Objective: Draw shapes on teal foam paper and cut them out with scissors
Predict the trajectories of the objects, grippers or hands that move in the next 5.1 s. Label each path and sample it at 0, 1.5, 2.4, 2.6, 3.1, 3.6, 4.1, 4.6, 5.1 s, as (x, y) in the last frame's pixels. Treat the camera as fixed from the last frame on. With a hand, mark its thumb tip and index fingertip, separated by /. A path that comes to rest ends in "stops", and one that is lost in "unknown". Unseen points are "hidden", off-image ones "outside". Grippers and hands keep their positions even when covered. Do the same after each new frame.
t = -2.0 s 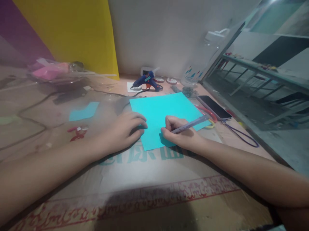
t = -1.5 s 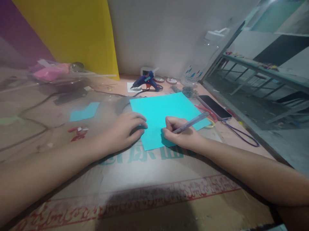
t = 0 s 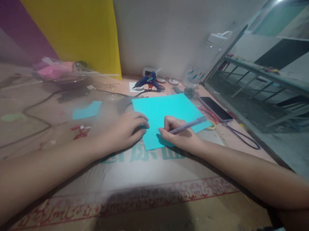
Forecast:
purple pen: (184, 127) (184, 130) (188, 130) (187, 131) (186, 130) (190, 126) (188, 130) (188, 128) (191, 124)
right hand: (159, 131)/(169, 132) (158, 134)/(169, 135) (161, 135)/(172, 136) (161, 135)/(172, 136) (161, 137)/(171, 138) (164, 133)/(174, 134) (162, 135)/(173, 136) (165, 135)/(175, 136) (166, 130)/(176, 133)

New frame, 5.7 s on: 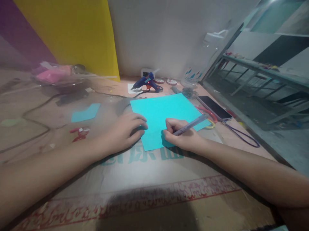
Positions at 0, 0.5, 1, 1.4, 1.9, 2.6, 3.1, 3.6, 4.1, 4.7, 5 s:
purple pen: (188, 126) (187, 126) (196, 112) (204, 118) (190, 125) (191, 124) (191, 124) (192, 125) (192, 125) (194, 123) (191, 125)
right hand: (165, 133)/(174, 135) (163, 133)/(173, 135) (165, 118)/(173, 122) (174, 123)/(178, 122) (161, 133)/(173, 131) (165, 129)/(176, 131) (161, 128)/(170, 131) (166, 129)/(176, 131) stops

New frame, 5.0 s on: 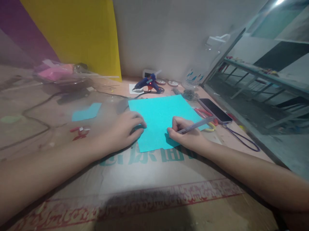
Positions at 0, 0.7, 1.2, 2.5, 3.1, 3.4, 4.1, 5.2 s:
purple pen: (192, 127) (191, 125) (192, 125) (186, 137) (180, 119) (180, 119) (177, 122) hidden
left hand: (144, 128)/(145, 130) (144, 129)/(145, 130) (143, 128)/(145, 129) (154, 144)/(150, 140) (150, 137)/(149, 134) (148, 136)/(153, 133) (149, 134)/(152, 133) (140, 121)/(139, 106)
right hand: (168, 130)/(178, 132) (169, 132)/(179, 133) (168, 129)/(178, 132) (160, 147)/(159, 141) (205, 91)/(196, 120) (204, 91)/(206, 119) (200, 98)/(206, 121) (207, 92)/(203, 94)

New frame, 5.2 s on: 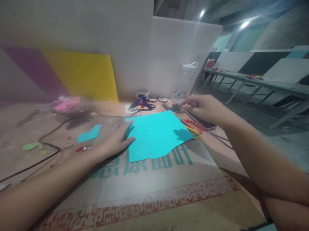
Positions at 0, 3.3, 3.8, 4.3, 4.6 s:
large teal foam sheet: (155, 134) hidden (149, 141) (147, 137) (147, 137)

